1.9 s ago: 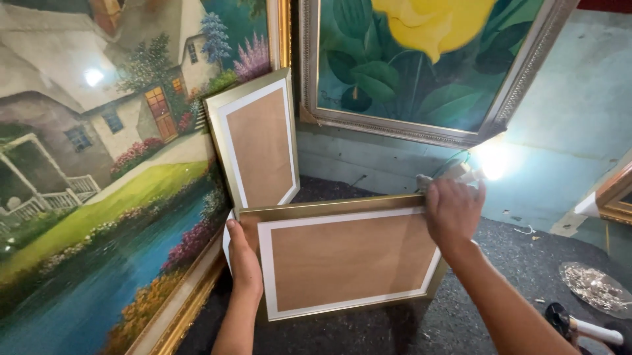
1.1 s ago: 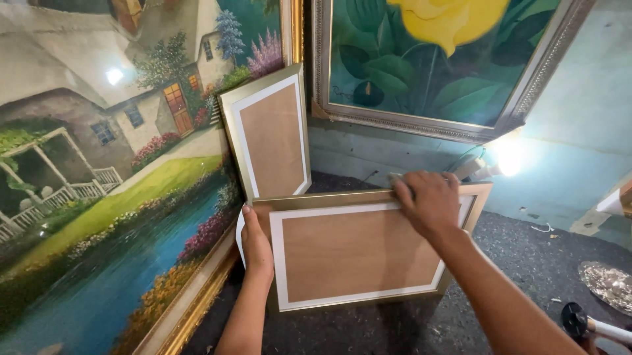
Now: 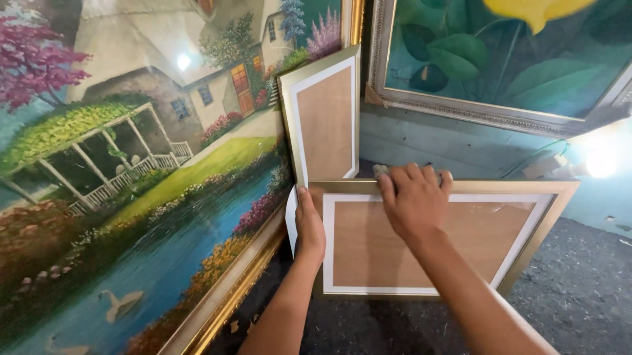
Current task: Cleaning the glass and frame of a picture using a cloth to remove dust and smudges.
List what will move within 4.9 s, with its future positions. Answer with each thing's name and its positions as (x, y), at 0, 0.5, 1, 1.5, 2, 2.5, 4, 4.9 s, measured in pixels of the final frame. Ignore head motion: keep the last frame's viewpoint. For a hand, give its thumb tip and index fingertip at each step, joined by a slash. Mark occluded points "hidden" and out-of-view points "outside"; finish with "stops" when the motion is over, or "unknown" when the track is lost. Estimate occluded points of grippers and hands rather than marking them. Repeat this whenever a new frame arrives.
gold picture frame with white mat: (425, 242) (411, 243) (410, 240) (416, 241) (423, 241) (423, 243) (486, 215) (429, 239)
small grey cloth: (387, 175) (442, 174) (461, 178) (429, 179) (374, 180) (386, 179) (560, 57) (409, 101)
left hand: (302, 188)/(310, 189) (297, 192)/(317, 197) (298, 190)/(307, 198) (300, 190)/(325, 194) (295, 170)/(311, 176) (299, 183)/(310, 188) (353, 192)/(354, 201) (361, 128)/(368, 126)
right hand: (377, 180)/(387, 180) (440, 183)/(441, 183) (462, 188)/(465, 175) (441, 197)/(433, 172) (390, 197)/(378, 170) (395, 201)/(391, 179) (592, 40)/(557, 89) (420, 102)/(426, 127)

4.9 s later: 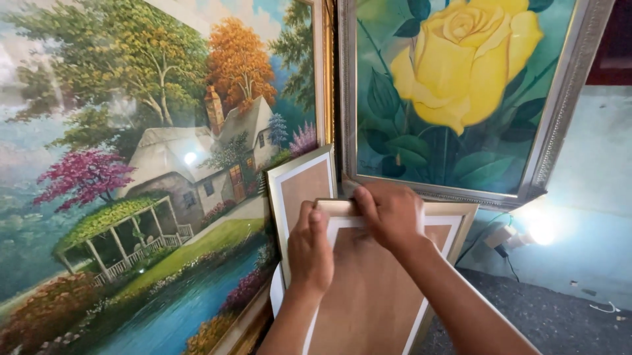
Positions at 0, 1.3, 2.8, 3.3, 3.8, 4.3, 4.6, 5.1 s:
gold picture frame with white mat: (375, 291) (388, 296) (402, 276) (398, 277) (361, 283) (409, 275) (365, 276) (385, 278)
small grey cloth: (354, 187) (353, 178) (372, 165) (377, 166) (438, 200) (401, 172) (439, 195) (409, 181)
left hand: (311, 207)/(323, 206) (365, 208)/(358, 203) (393, 193)/(369, 187) (393, 192)/(365, 183) (298, 202)/(299, 197) (411, 204)/(377, 186) (322, 197)/(316, 189) (366, 210)/(343, 198)
right hand: (359, 188)/(369, 205) (365, 179)/(374, 200) (385, 168)/(385, 190) (384, 167)/(389, 187) (440, 194)/(451, 211) (407, 171)/(411, 194) (442, 188)/(450, 211) (418, 180)/(423, 203)

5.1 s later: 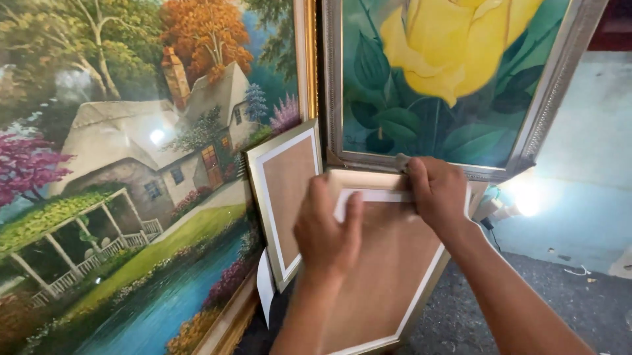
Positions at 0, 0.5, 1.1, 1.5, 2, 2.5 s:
gold picture frame with white mat: (380, 271) (389, 280) (382, 275) (362, 274) (413, 277) (372, 289)
small grey cloth: (403, 163) (353, 157) (368, 157) (437, 179) (398, 148) (467, 237)
left hand: (359, 199)/(332, 184) (393, 199)/(351, 178) (370, 194)/(339, 177) (318, 200)/(307, 190) (447, 207)/(393, 178) (327, 209)/(315, 201)
right hand: (413, 162)/(417, 186) (366, 154)/(370, 179) (377, 154)/(383, 179) (440, 171)/(448, 195) (417, 152)/(414, 180) (509, 196)/(484, 204)

